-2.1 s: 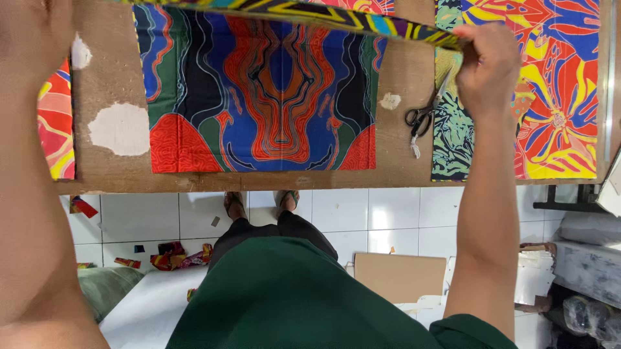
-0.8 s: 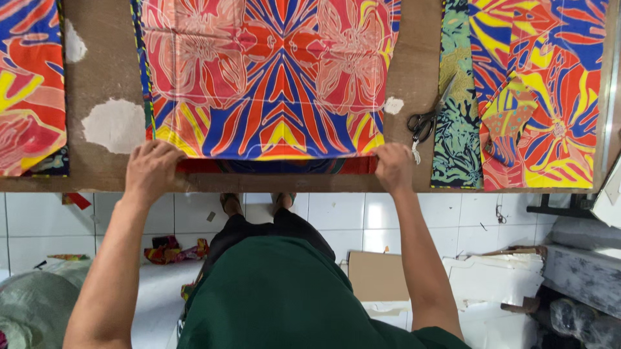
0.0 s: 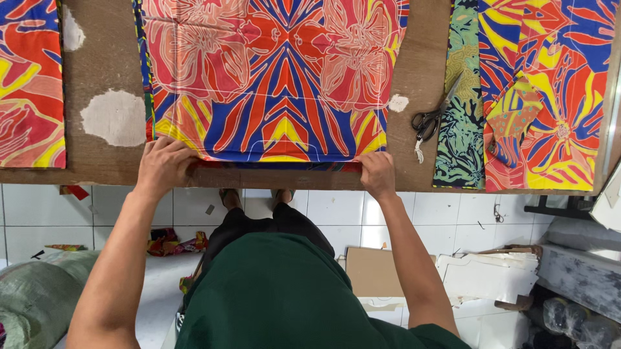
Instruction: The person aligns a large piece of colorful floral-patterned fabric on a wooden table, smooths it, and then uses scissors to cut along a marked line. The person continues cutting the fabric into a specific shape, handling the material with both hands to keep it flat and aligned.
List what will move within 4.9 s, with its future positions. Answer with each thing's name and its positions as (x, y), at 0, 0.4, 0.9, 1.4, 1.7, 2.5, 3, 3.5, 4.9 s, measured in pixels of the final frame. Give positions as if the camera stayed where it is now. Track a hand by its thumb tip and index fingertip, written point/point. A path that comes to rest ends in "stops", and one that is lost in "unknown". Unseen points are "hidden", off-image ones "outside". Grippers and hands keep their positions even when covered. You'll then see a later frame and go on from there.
layered red, blue and yellow floral fabric: (274, 68) (276, 70) (277, 71) (277, 70) (278, 68) (278, 48) (279, 50) (280, 65) (269, 17)
left hand: (191, 162)/(193, 154) (192, 165)/(189, 160) (188, 155)/(191, 154) (193, 142)/(185, 142) (196, 141)/(186, 142) (151, 90)/(154, 94) (121, 111)/(135, 106) (185, 153)/(190, 148) (73, 43)/(96, 42)
right hand: (363, 162)/(355, 159) (363, 163)/(358, 158) (363, 163)/(357, 160) (355, 165)/(356, 161) (352, 158)/(357, 160) (411, 128)/(400, 119) (425, 137)/(419, 135) (372, 167)/(365, 160) (458, 83)/(451, 80)

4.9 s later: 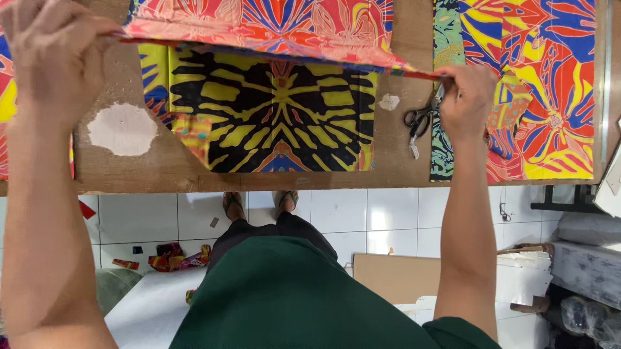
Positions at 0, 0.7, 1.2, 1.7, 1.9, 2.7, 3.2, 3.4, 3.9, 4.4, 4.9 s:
layered red, blue and yellow floral fabric: (267, 27) (266, 30) (276, 57) (261, 55) (267, 62) (278, 57) (276, 64) (278, 64) (271, 32) (274, 47) (276, 62)
yellow and black butterfly-print fabric: (272, 111) (272, 111) (272, 111) (238, 152) (267, 157) (280, 165) stops
left hand: (91, 59)/(110, 57) (95, 64)/(107, 65) (154, 141)/(165, 131) (166, 109)/(175, 100) (179, 99)/(193, 93) (195, 98)/(208, 92) (175, 169)/(181, 164) (174, 170)/(180, 163) (92, 73)/(111, 70) (75, 133)/(95, 131) (106, 147)/(125, 144)
right hand: (446, 79)/(440, 76) (455, 80)/(448, 79) (399, 152)/(390, 148) (269, 191)/(265, 179) (223, 156)/(213, 131) (299, 192)/(303, 175) (372, 170)/(365, 164) (373, 170)/(364, 163) (444, 95)/(433, 92) (574, 31)/(562, 30) (433, 152)/(419, 147)

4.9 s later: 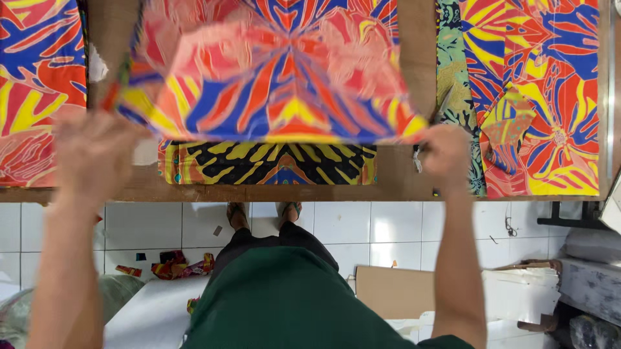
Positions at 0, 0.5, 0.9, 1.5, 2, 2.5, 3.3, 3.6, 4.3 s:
layered red, blue and yellow floral fabric: (277, 63) (284, 63) (282, 72) (280, 80) (283, 78) (285, 80) (287, 77) (292, 80) (294, 67)
yellow and black butterfly-print fabric: (272, 163) (272, 163) (272, 163) (272, 163) (272, 163) (272, 163) (288, 162) (294, 162) hidden
left hand: (123, 143)/(140, 140) (185, 159)/(193, 153) (181, 158)/(188, 153) (197, 167)/(201, 161) (204, 161)/(201, 158) (199, 164)/(203, 158) (203, 164)/(198, 161) (214, 158)/(204, 157) (194, 179)/(198, 172)
right hand: (427, 145)/(414, 141) (381, 159)/(374, 154) (387, 156)/(377, 148) (371, 165)/(364, 161) (361, 169)/(363, 162) (370, 167)/(364, 162) (371, 177)/(368, 169) (365, 166)/(370, 169) (382, 179)/(376, 173)

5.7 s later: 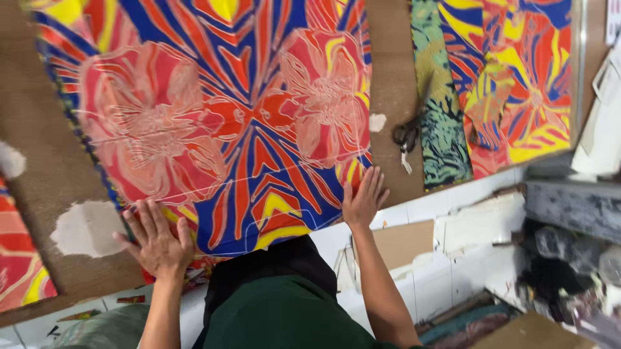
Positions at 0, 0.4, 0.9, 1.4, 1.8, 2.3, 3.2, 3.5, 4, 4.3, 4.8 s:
layered red, blue and yellow floral fabric: (238, 111) (233, 115) (230, 86) (225, 47) (228, 25) (219, 28) (236, 35) (232, 29) (237, 13) (233, 5) outside
round green-topped fabric weight: hidden hidden outside outside outside outside (274, 145) stops
left hand: (182, 219)/(153, 199) (174, 258)/(135, 248) (167, 136)/(134, 110) outside outside outside outside outside outside outside outside
right hand: (350, 180)/(375, 165) (347, 210)/(372, 193) (330, 93)/(344, 66) outside outside outside outside outside outside outside outside

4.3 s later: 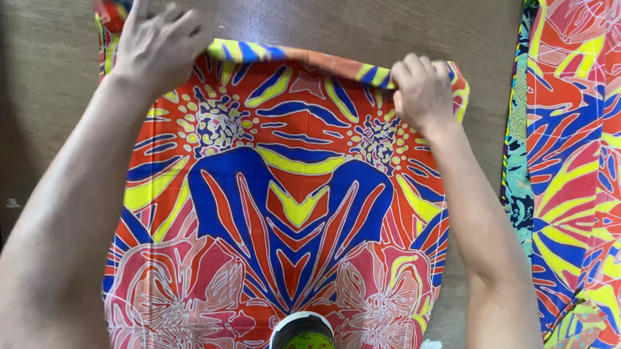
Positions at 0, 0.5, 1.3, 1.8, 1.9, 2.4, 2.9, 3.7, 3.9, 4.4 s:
layered red, blue and yellow floral fabric: (296, 223) (293, 230) (299, 231) (299, 230) (299, 229) (278, 218) (274, 234) (287, 227) (283, 226) (282, 236)
yellow and black butterfly-print fabric: (301, 60) (293, 71) (228, 65) (218, 60) (213, 59) (283, 17) (287, 38) hidden hidden hidden
left hand: (186, 52)/(194, 44) (250, 93)/(247, 62) (312, 81)/(308, 77) (309, 69)/(317, 52) (297, 66)/(310, 45) outside (180, 60)/(175, 61) (218, 75)/(213, 33) (266, 109)/(271, 72) (215, 149)/(207, 109)
right hand: (398, 89)/(398, 82) (357, 103)/(367, 79) (329, 86)/(337, 80) (338, 67)/(335, 64) (346, 67)/(340, 60) (443, 50)/(439, 46) (436, 76)/(440, 61) (383, 92)/(404, 55) (302, 126)/(306, 85) (351, 162)/(366, 125)

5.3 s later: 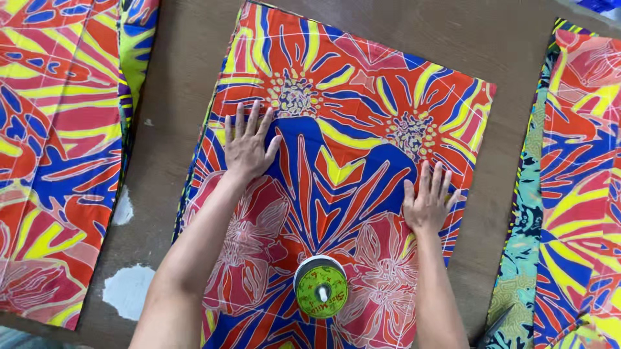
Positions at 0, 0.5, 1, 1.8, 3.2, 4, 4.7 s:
layered red, blue and yellow floral fabric: (325, 208) (319, 200) (311, 199) (311, 199) (311, 199) (294, 198) (266, 197)
round green-topped fabric weight: (321, 287) (321, 287) (316, 279) (349, 118) hidden hidden hidden
left hand: (280, 140)/(270, 110) (273, 134)/(262, 104) (301, 240)/(307, 213) (301, 263)/(303, 234) outside outside (397, 348)/(382, 329)
right hand: (406, 185)/(426, 165) (405, 171)/(424, 149) (310, 302)/(320, 293) (328, 166)/(347, 144) outside outside outside

